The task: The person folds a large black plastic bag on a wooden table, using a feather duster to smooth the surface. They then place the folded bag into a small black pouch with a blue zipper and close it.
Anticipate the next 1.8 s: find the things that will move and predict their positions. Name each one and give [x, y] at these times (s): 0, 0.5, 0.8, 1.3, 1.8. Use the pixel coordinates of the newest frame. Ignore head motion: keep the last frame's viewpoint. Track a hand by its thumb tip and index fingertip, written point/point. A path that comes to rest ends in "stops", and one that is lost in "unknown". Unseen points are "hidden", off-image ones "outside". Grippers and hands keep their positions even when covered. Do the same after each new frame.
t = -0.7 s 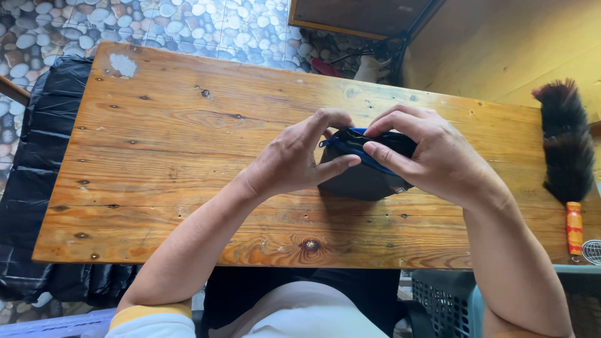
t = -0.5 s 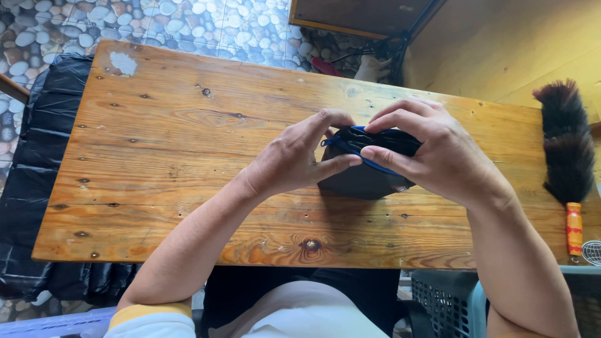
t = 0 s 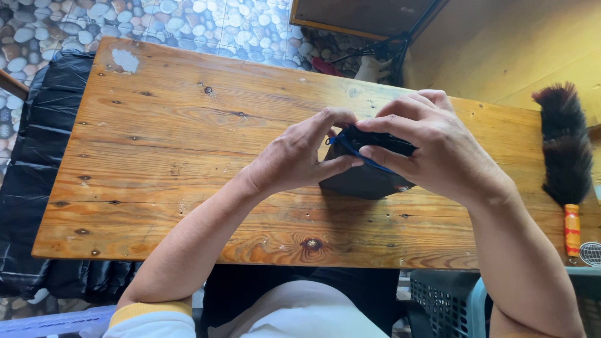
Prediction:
small black pouch with blue zipper: [367, 166] [365, 166] [366, 167] [364, 162] [376, 157]
left hand: [356, 162]/[354, 124] [357, 162]/[363, 134] [361, 156]/[365, 139] [347, 191]/[358, 140] [352, 183]/[356, 146]
right hand: [363, 153]/[356, 128] [361, 143]/[362, 136] [365, 141]/[365, 137] [368, 132]/[366, 129] [387, 126]/[389, 121]

